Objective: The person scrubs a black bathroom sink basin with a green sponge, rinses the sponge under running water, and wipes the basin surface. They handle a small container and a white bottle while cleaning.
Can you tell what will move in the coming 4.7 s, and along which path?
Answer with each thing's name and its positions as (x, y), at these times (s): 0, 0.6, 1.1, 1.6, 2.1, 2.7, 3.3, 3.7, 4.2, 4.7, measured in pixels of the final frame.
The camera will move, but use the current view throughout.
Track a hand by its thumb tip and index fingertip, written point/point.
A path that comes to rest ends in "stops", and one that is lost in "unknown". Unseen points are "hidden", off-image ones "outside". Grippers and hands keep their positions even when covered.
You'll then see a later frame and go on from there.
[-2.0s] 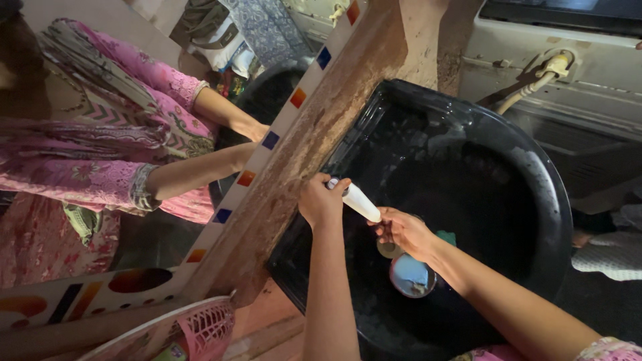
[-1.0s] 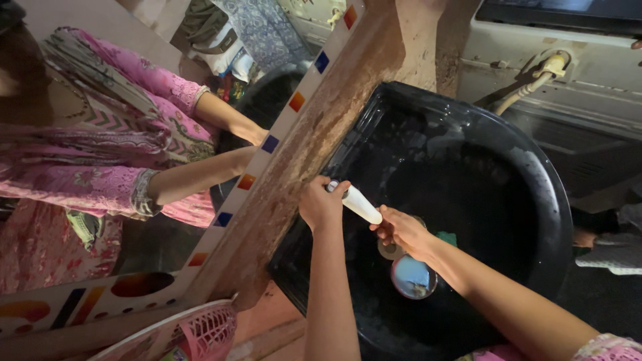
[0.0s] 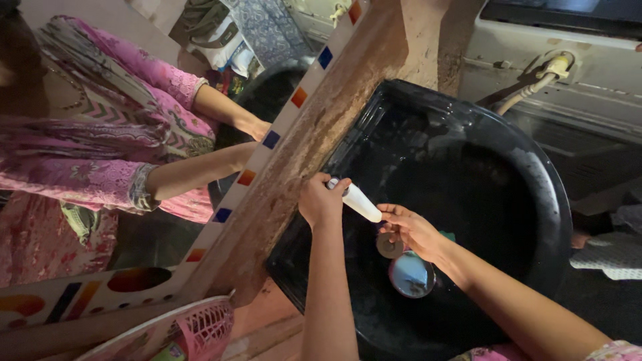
right hand: (385, 213)/(377, 210) (384, 211)/(373, 214) (382, 207)/(369, 210) (385, 208)/(372, 212) (382, 209)/(370, 216) (384, 208)/(372, 217) (384, 207)/(371, 218) stops

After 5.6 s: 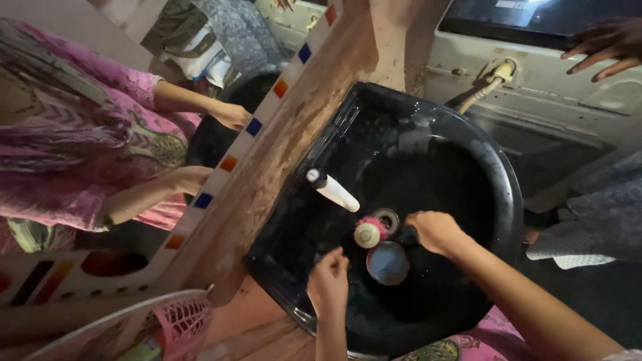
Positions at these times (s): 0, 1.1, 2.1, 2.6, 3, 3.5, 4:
pink-bristled scrub brush with white handle: (369, 233) (368, 242) (364, 236) (367, 223) (374, 216) (372, 211) (419, 164)
left hand: (345, 257)/(339, 247) (363, 249)/(353, 245) (358, 250)/(347, 242) (355, 239)/(347, 233) (366, 216)/(358, 213) (316, 172)/(296, 172) (319, 179)/(312, 170)
right hand: (421, 230)/(410, 223) (381, 213)/(381, 202) (330, 199)/(320, 200) (409, 250)/(405, 252) (389, 230)/(377, 202) (376, 226)/(375, 197) (417, 182)/(427, 140)

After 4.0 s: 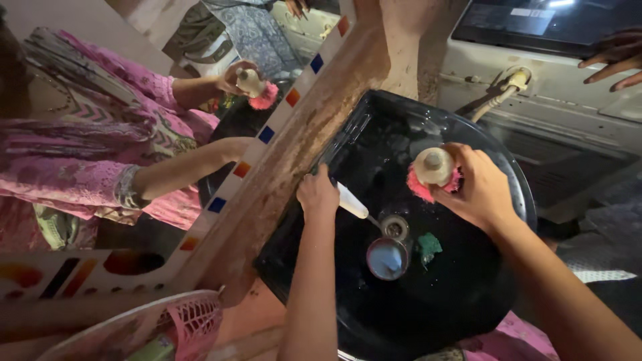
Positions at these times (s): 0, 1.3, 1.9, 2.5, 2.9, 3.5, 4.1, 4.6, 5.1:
pink-bristled scrub brush with white handle: (433, 171) (466, 231) (452, 206) (399, 218) (377, 238) (139, 318) (155, 322) outside outside
green scouring sponge: (428, 248) (428, 248) (428, 248) (428, 248) (428, 248) (428, 248) (428, 248) (428, 248) (423, 233)
left hand: (333, 182)/(325, 173) (335, 181)/(338, 172) (324, 204)/(321, 182) (349, 326)/(350, 317) (328, 353)/(325, 343) outside outside outside (372, 260)/(364, 270)
right hand: (432, 189)/(443, 148) (453, 249)/(455, 198) (454, 236)/(469, 193) (399, 248)/(395, 210) (381, 263)/(364, 227) outside/(82, 323) outside/(105, 335) (419, 252)/(407, 240) (436, 247)/(428, 240)

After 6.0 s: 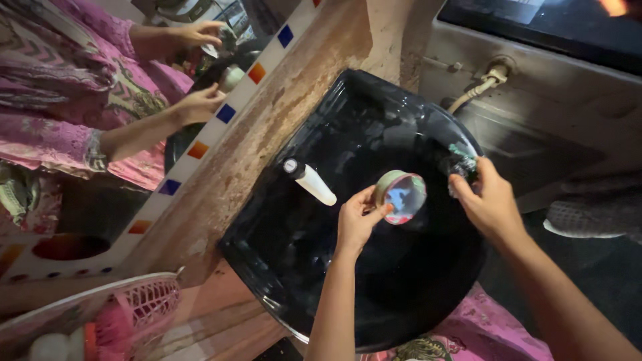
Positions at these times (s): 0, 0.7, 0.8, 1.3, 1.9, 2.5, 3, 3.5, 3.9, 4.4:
small round tub of blue soap: (400, 197) (303, 272) (329, 253) (420, 177) (358, 218) (365, 234) (331, 240) (257, 237) (256, 243) (260, 238)
green scouring sponge: (460, 166) (428, 198) (421, 205) (407, 197) (401, 207) (377, 239) (392, 212) (402, 211) (357, 250) (307, 293)
left hand: (392, 208)/(383, 186) (293, 284)/(278, 260) (320, 266)/(306, 239) (407, 203)/(390, 169) (343, 231)/(334, 220) (357, 244)/(341, 231) (317, 258)/(310, 250) (253, 256)/(257, 252) (232, 287)/(228, 275) (236, 241)/(222, 235)
right hand: (452, 179)/(464, 167) (428, 212)/(434, 186) (424, 216)/(429, 196) (409, 181)/(398, 180) (397, 221)/(397, 198) (393, 252)/(377, 245) (406, 224)/(389, 213) (419, 218)/(399, 203) (436, 229)/(434, 231) (320, 306)/(308, 286)

